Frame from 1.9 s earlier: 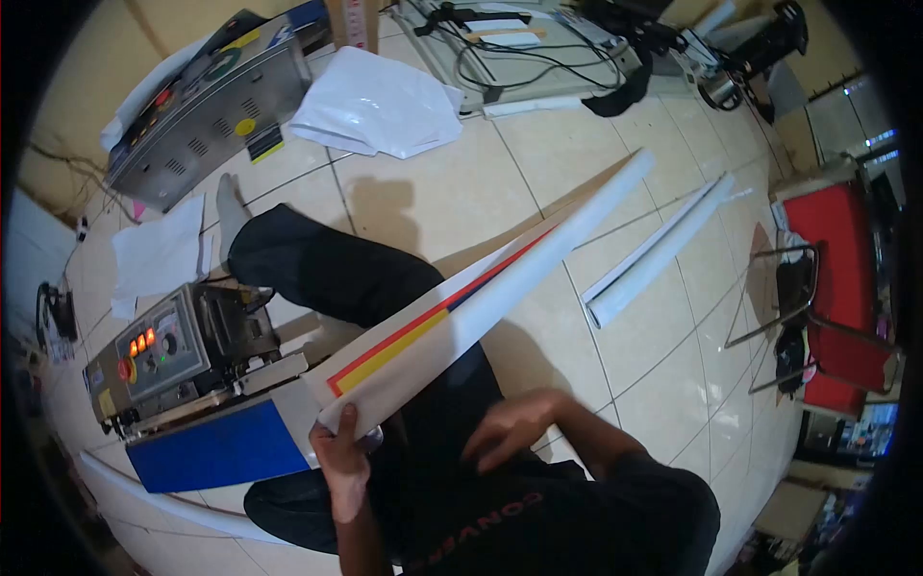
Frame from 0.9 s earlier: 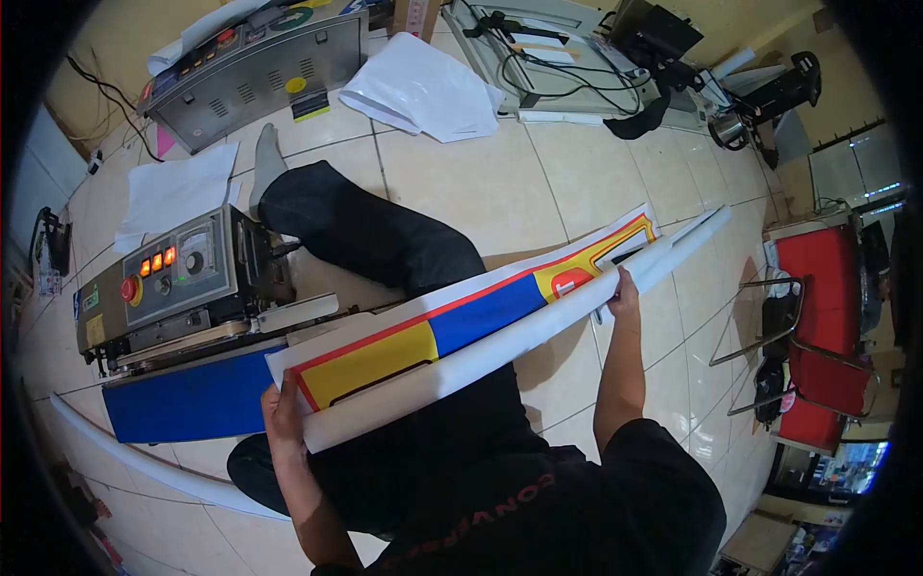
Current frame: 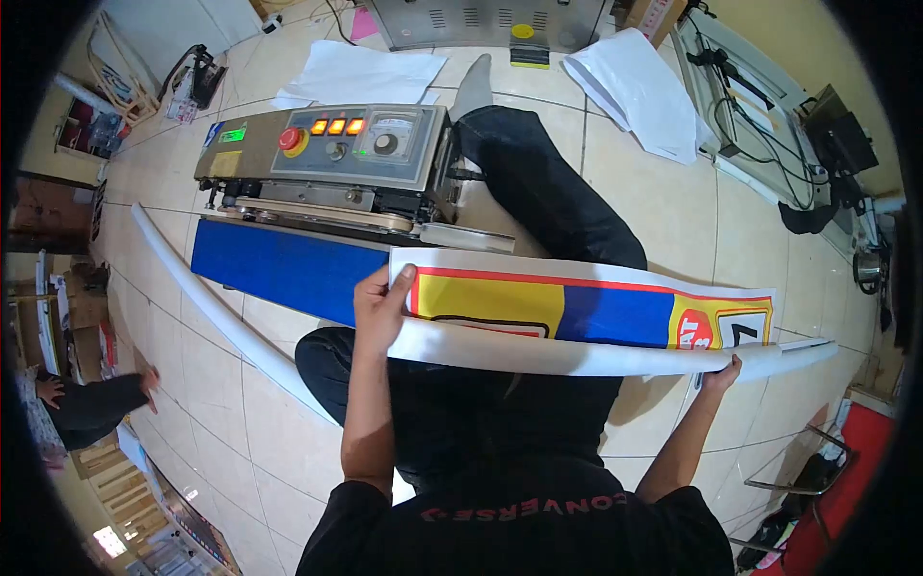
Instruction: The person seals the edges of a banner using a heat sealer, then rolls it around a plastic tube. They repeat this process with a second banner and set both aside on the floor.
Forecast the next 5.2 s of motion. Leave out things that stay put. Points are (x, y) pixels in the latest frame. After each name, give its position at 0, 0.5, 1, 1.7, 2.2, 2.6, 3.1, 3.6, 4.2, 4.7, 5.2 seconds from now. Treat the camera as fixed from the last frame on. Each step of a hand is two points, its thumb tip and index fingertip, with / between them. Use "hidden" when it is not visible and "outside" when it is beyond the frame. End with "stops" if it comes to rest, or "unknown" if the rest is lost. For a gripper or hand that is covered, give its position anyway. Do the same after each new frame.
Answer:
yellow, blue and red printed banner: (591, 320) (597, 318) (589, 333) (594, 326) (621, 315) (607, 313) (569, 300) (550, 301) (547, 293) (534, 292) (510, 288)
left hand: (410, 270)/(420, 267) (416, 260)/(421, 250) (412, 267)/(412, 247) (411, 256)/(413, 258) (455, 244)/(451, 241) (445, 257)/(437, 255) (394, 242)/(376, 246) (338, 266)/(329, 257) (465, 280)/(455, 281) (433, 275)/(425, 275) (374, 263)/(348, 243)
right hand: (736, 355)/(729, 343) (745, 352)/(757, 353) (434, 278)/(429, 252) (479, 275)/(482, 272) (568, 276)/(569, 275) (563, 268)/(565, 269) (502, 247)/(514, 243) (482, 242)/(511, 242) (546, 257)/(548, 247) (591, 268)/(590, 263) (619, 271)/(618, 266)

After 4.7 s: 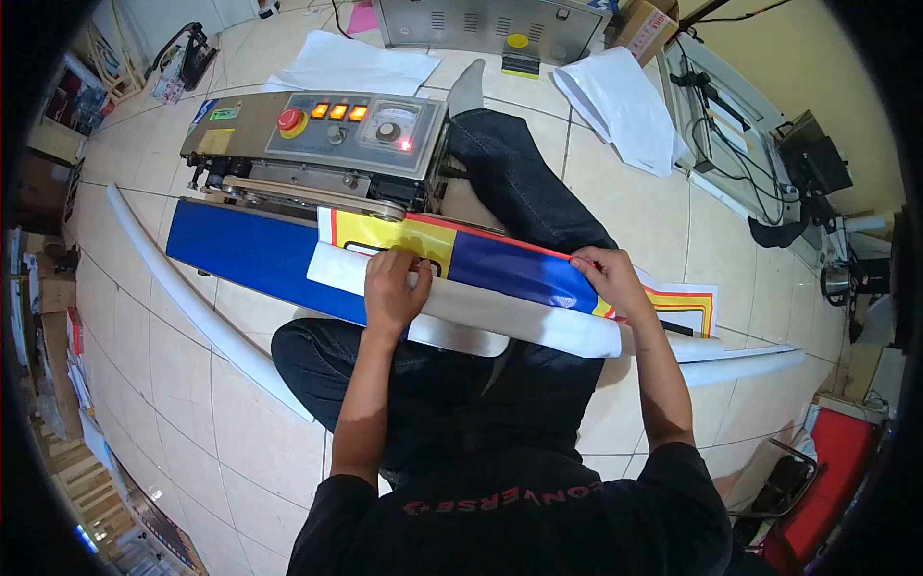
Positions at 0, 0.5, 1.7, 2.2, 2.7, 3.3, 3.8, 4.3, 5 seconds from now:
yellow, blue and red printed banner: (522, 285) (498, 280) (460, 272) (458, 272) (431, 264) (422, 265) (417, 262) (411, 264) (386, 266)
left hand: (424, 264)/(417, 263) (364, 250)/(340, 228) (494, 270)/(468, 234) (523, 280)/(496, 237) (504, 278)/(479, 233) (512, 289)/(497, 247) (509, 297)/(496, 261) (495, 311)/(484, 291) (452, 308)/(444, 287)
right hand: (575, 264)/(574, 260) (600, 269)/(599, 265) (572, 259)/(577, 269) (597, 272)/(597, 266) (608, 265)/(611, 269) (637, 276)/(643, 283) (534, 247)/(532, 238) (624, 278)/(626, 276) (645, 261)/(644, 280)

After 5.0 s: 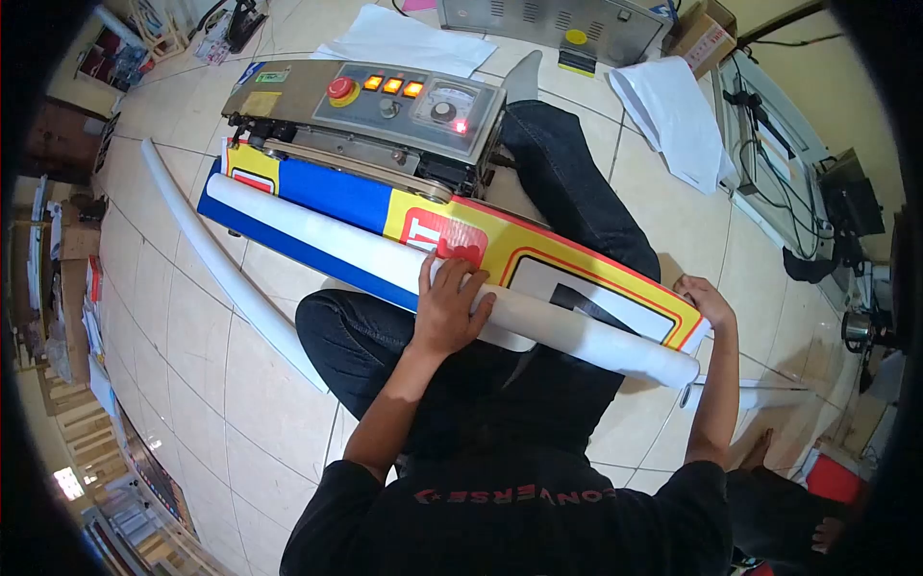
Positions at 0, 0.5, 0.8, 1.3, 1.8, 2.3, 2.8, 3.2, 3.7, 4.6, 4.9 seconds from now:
yellow, blue and red printed banner: (425, 248) (423, 243) (425, 247) (412, 240) (414, 243) (383, 240) (358, 231) (338, 224) (341, 221) (308, 214) (294, 210)
left hand: (489, 298)/(484, 276) (461, 291)/(456, 274) (440, 292)/(439, 273) (436, 284)/(430, 264) (558, 304)/(559, 266) (568, 334)/(567, 296) (556, 263)/(517, 222) (567, 265)/(528, 225) (562, 322)/(541, 271) (491, 336)/(487, 297) (480, 328)/(468, 283)
right hand: (682, 277)/(679, 296) (568, 249)/(568, 243) (614, 270)/(615, 268) (635, 277)/(632, 281) (634, 281)/(627, 278) (619, 266)/(615, 272) (601, 260)/(606, 270) (589, 251)/(595, 263) (567, 240)/(578, 252) (525, 222)/(536, 225) (508, 214)/(520, 211)

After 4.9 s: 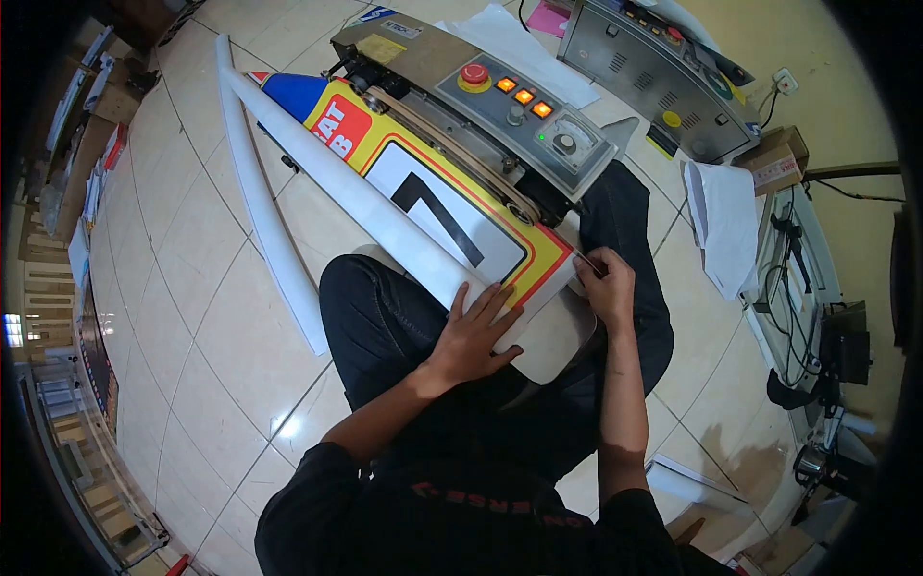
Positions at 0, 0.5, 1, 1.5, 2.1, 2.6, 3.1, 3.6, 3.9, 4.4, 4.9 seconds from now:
yellow, blue and red printed banner: (378, 170) (336, 155) (329, 138) (329, 127) (355, 128) (364, 147) (355, 157) (352, 152) (350, 143) (333, 140) (306, 108)
green and white banner with gold tower print: (692, 487) (692, 487) (692, 487) (692, 487) (692, 487) (704, 489) (716, 455) (704, 450) (697, 436) stops
left hand: (518, 351)/(522, 308) (498, 328)/(503, 287) (455, 248)/(423, 219) (411, 210)/(372, 196) (391, 198)/(359, 183) (382, 194)/(352, 180) (379, 190)/(348, 177) (366, 182)/(341, 169) (361, 174)/(334, 162) (347, 163)/(322, 151) (327, 135)/(302, 122)
right hand: (579, 262)/(588, 263) (571, 252)/(577, 261) (576, 257)/(579, 251) (577, 256)/(578, 249) (618, 284)/(623, 268) (660, 478)/(666, 499) (689, 405)/(692, 431) (669, 400)/(686, 417) (663, 386)/(675, 402) (666, 388)/(672, 410) (653, 381)/(665, 385)

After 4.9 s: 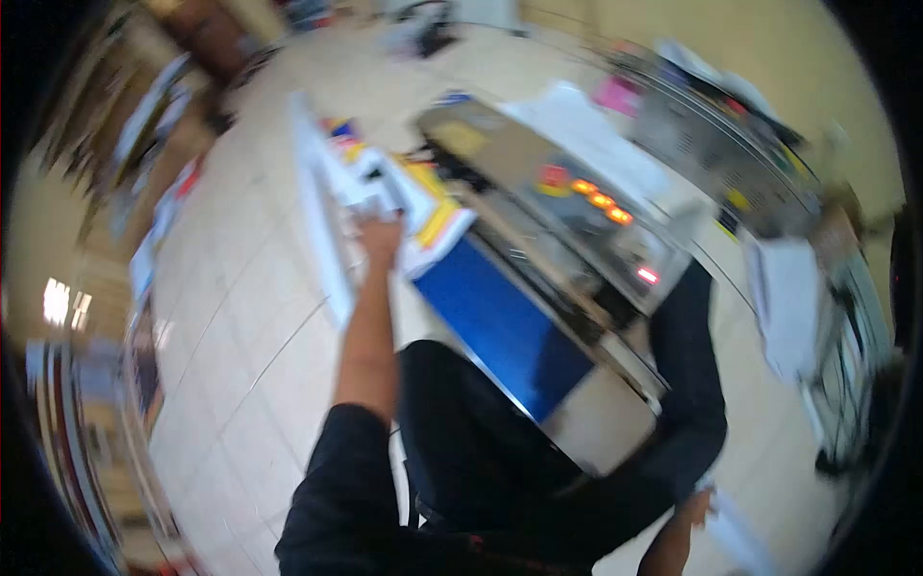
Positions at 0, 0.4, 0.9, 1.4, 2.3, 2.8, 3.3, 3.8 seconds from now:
yellow, blue and red printed banner: (378, 187) (348, 168) (347, 161) (322, 178) (341, 233) (337, 250) (353, 254) (393, 291)
green and white banner with gold tower print: (743, 536) hidden hidden hidden (727, 541) (730, 544) (768, 520) (675, 491)
left hand: (397, 217)/(374, 200) (373, 195)/(350, 181) (363, 181)/(343, 169) (323, 223)/(313, 238) (376, 322)/(353, 295) (355, 309)/(349, 306) (339, 323)/(324, 307) (540, 412)/(552, 383)
right hand: (707, 480)/(719, 483) (707, 476)/(720, 478) (712, 469)/(726, 475) (715, 464)/(727, 471) (703, 496)/(700, 491) (703, 499)/(700, 494) (762, 522)/(766, 506) (637, 545)/(657, 510)

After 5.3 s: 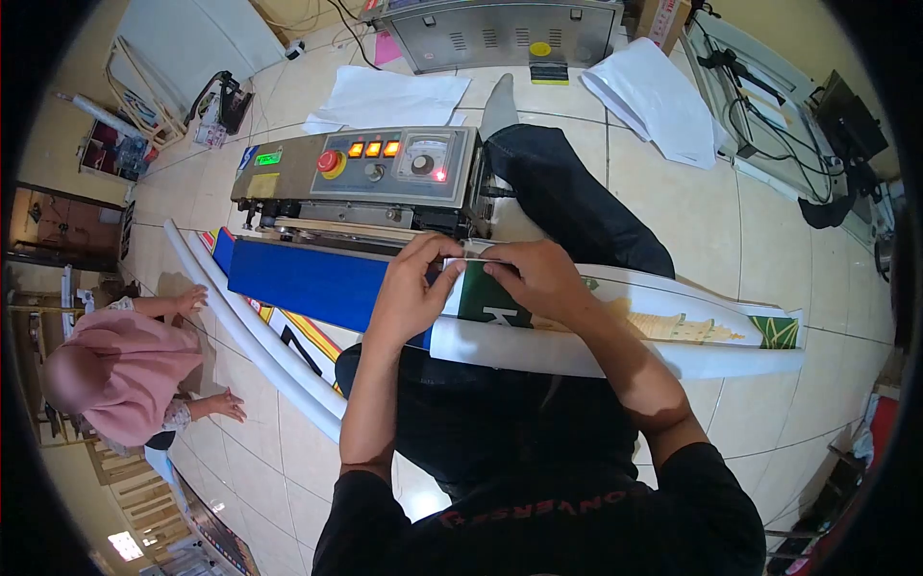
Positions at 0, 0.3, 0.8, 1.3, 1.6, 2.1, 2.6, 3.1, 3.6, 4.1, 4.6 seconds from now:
green and white banner with gold tower print: (627, 324) (626, 326) (636, 325) (640, 322) (622, 315) (597, 307) (565, 307) (579, 304) (567, 302) (552, 300) (535, 300)
left hand: (460, 266)/(461, 248) (463, 266)/(462, 260) (468, 264)/(468, 266) (491, 254)/(482, 256) (464, 265)/(445, 266) (415, 256)/(403, 256) (388, 275)/(377, 273) (488, 284)/(482, 285) (436, 274)/(426, 268) (407, 270)/(382, 257) (385, 268)/(359, 254)
right hand: (489, 271)/(487, 265) (497, 275)/(496, 267) (616, 297)/(616, 296) (636, 287)/(641, 290) (618, 279)/(630, 284) (557, 262)/(581, 269) (523, 256)/(557, 264) (583, 266)/(589, 267) (662, 279)/(661, 276) (658, 273)/(659, 275) (655, 274)/(659, 277)

